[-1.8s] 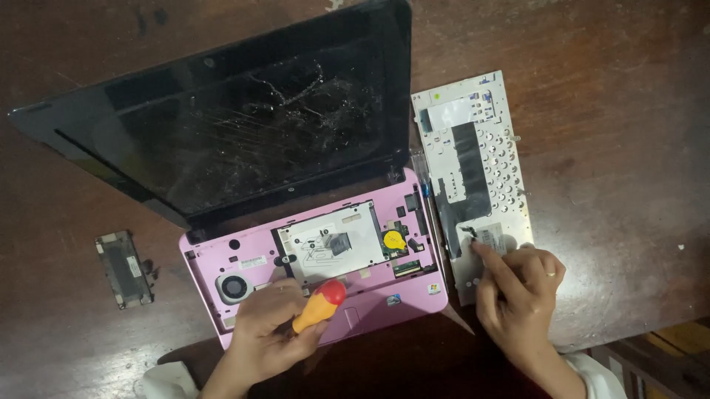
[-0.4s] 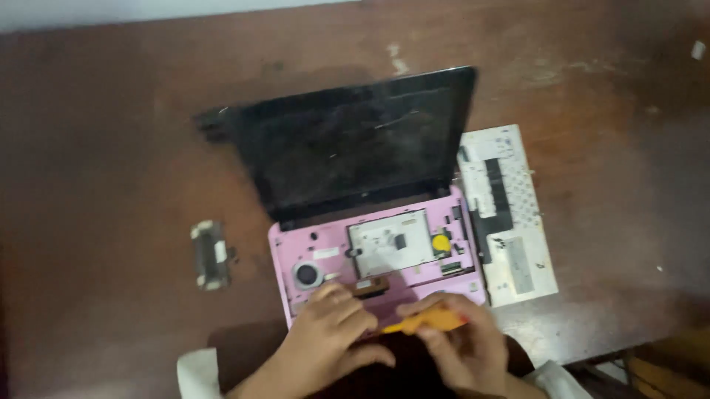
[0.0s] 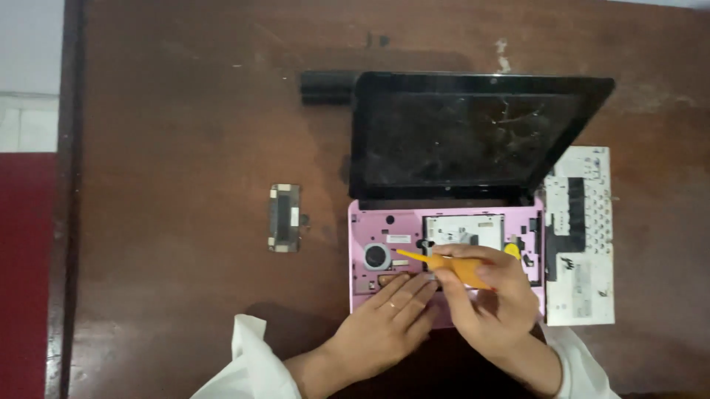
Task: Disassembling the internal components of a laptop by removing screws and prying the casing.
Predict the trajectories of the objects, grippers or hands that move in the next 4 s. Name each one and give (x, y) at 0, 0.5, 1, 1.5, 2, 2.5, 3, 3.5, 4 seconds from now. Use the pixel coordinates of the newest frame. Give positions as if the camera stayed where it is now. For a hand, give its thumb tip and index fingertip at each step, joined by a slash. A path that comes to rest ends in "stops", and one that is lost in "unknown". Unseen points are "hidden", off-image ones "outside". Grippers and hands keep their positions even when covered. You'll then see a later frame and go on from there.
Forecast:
orange screwdriver with red cap: (455, 267) (397, 249) (391, 245) (374, 247) (380, 265) (381, 268) (383, 271) (390, 260) (392, 265)
left hand: (427, 323)/(435, 309) (418, 318)/(419, 313) (421, 315)/(423, 313) (416, 314)/(418, 314) (436, 352)/(429, 315) (385, 278)/(376, 232) (400, 264)/(377, 242) (391, 257)/(391, 237) (393, 262)/(388, 244)
right hand: (443, 273)/(474, 268) (373, 258)/(391, 250) (364, 248)/(382, 243) (375, 251)/(346, 257) (398, 275)/(368, 302) (401, 279)/(373, 287) (399, 279)/(361, 268) (394, 268)/(371, 246) (392, 268)/(366, 246)

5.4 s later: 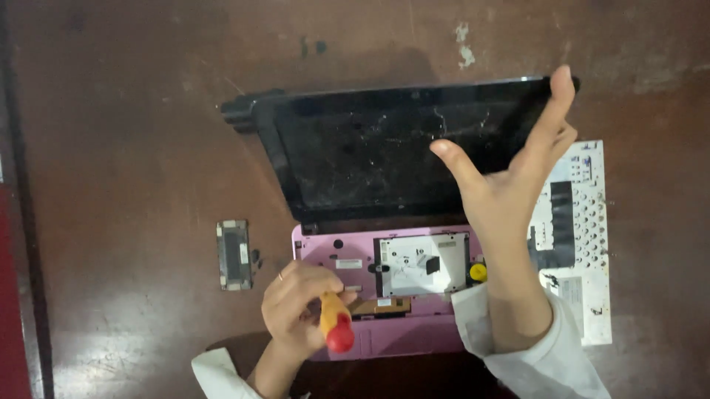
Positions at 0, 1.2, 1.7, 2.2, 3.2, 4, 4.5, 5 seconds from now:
orange screwdriver with red cap: (334, 318) (325, 322) (322, 311) (339, 308) (287, 305) (305, 302) (297, 321) (300, 316)
left hand: (355, 291)/(342, 290) (352, 304)/(336, 295) (347, 302)/(333, 291) (343, 303)/(337, 288) (308, 302)/(304, 279) (306, 296)/(310, 275) (301, 319)/(312, 282) (289, 312)/(320, 290)
right hand: (437, 138)/(565, 74) (463, 151)/(557, 70) (457, 183)/(482, 169) outside/(315, 288) (283, 349)/(253, 333) (285, 331)/(269, 322) (283, 344)/(247, 333) (305, 325)/(259, 321)

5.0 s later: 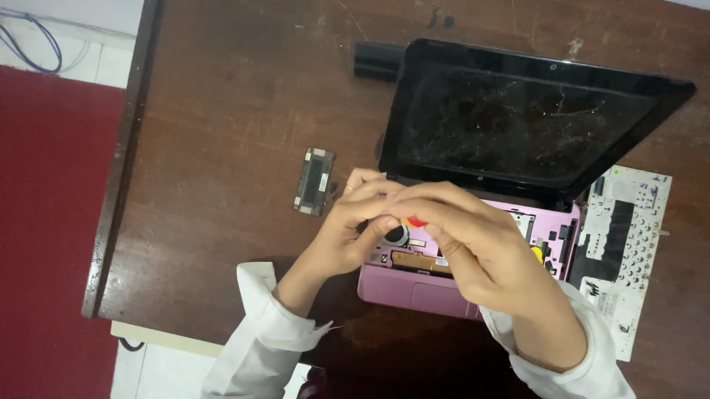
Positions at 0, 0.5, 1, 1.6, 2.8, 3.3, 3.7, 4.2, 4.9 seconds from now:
orange screwdriver with red cap: (413, 222) (408, 215) (409, 223) (410, 215) (420, 217) (433, 217) (443, 220) (460, 266) (532, 296)
tiny black screw: hidden hidden hidden hidden hidden (394, 213) (394, 213) (427, 257) (525, 284)
left hand: (394, 221)/(417, 215) (405, 228)/(414, 203) (400, 228)/(417, 201) (397, 220)/(407, 192) (370, 207)/(396, 214) (387, 216)/(393, 213) (395, 222)/(394, 213) (424, 266)/(424, 259) (522, 353)/(523, 259)
right hand: (432, 221)/(394, 207) (414, 236)/(391, 226) (424, 230)/(402, 208) (421, 226)/(405, 199) (410, 242)/(409, 217) (456, 225)/(436, 204) (459, 228)/(448, 208) (447, 278)/(444, 257) (537, 311)/(529, 301)

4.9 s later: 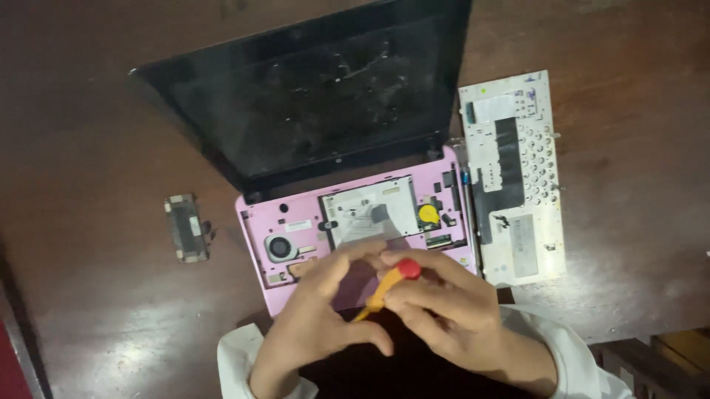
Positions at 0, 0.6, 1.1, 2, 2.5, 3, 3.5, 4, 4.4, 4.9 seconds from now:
orange screwdriver with red cap: (387, 286) (390, 247) (398, 243) (403, 255) (436, 349) (284, 321) (225, 322) (246, 299) (356, 290) (258, 332)
tiny black screw: (416, 255) (503, 237) (500, 228) hidden hidden hidden hidden hidden hidden hidden
left hand: (395, 347)/(385, 241) (403, 261)/(401, 268) (410, 258)/(400, 264) (412, 268)/(414, 254) (406, 344)/(407, 342) (269, 310)/(235, 279) (276, 312)/(243, 278) (270, 316)/(242, 278) (295, 320)/(237, 261) (276, 303)/(253, 268)
right hand: (394, 301)/(385, 292) (503, 240)/(510, 239) (498, 234)/(509, 232) (505, 233)/(515, 239) (416, 361)/(416, 329) (299, 333)/(268, 330) (230, 317)/(210, 331) (250, 279)/(241, 288) (341, 288)/(346, 276) (238, 351)/(257, 361)

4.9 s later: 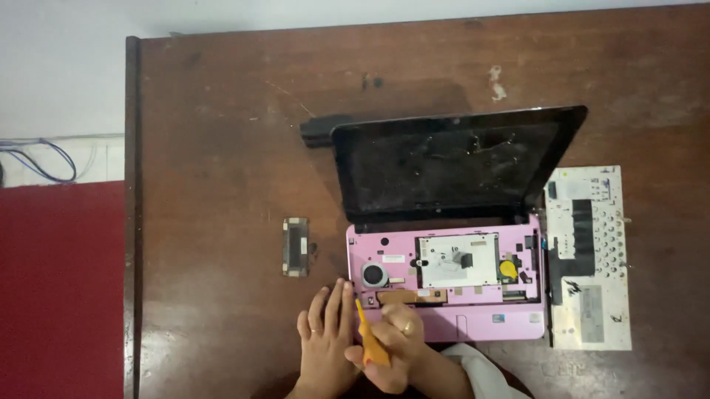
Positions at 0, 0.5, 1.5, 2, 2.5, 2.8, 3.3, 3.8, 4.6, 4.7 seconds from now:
orange screwdriver with red cap: (371, 340) (377, 309) (341, 334) (342, 325) (349, 337) (342, 336) (346, 328) stops
left hand: (361, 322)/(348, 286) (389, 331)/(351, 279) (343, 332)/(364, 300) (371, 317)/(336, 311) (354, 345)/(369, 324) (366, 343)/(347, 322) (356, 338)/(352, 318) (363, 335)/(356, 321) (355, 347)/(357, 297) (348, 340)/(364, 325)
right hand: (352, 354)/(370, 366) (360, 325)/(379, 318) (335, 345)/(320, 349) (348, 339)/(324, 330) (361, 340)/(324, 341) (345, 348)/(320, 343) (345, 341)/(326, 320) (346, 345)/(329, 339) (353, 341)/(331, 337) (355, 342)/(324, 333)

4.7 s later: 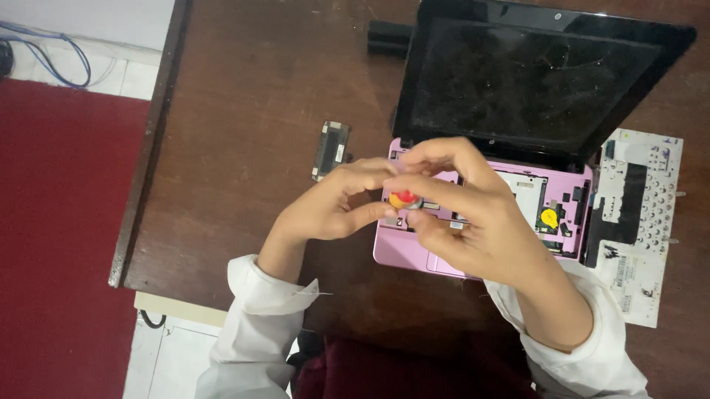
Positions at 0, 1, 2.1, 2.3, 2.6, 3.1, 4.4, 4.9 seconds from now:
orange screwdriver with red cap: (402, 198) (407, 194) (356, 199) (349, 197) (343, 196) (340, 193) (399, 205) (396, 204)
left hand: (397, 214)/(414, 206) (398, 204)/(405, 204) (391, 200)/(352, 209) (388, 197)/(350, 209) (384, 195)/(344, 207) (384, 190)/(341, 205) (378, 219)/(380, 213) (374, 216)/(388, 212)
right hand: (411, 207)/(386, 180) (416, 202)/(394, 171) (402, 215)/(400, 210) (386, 209)/(398, 215) (386, 208)/(398, 215) (389, 211)/(393, 212) (401, 212)/(389, 186) (399, 208)/(389, 185)

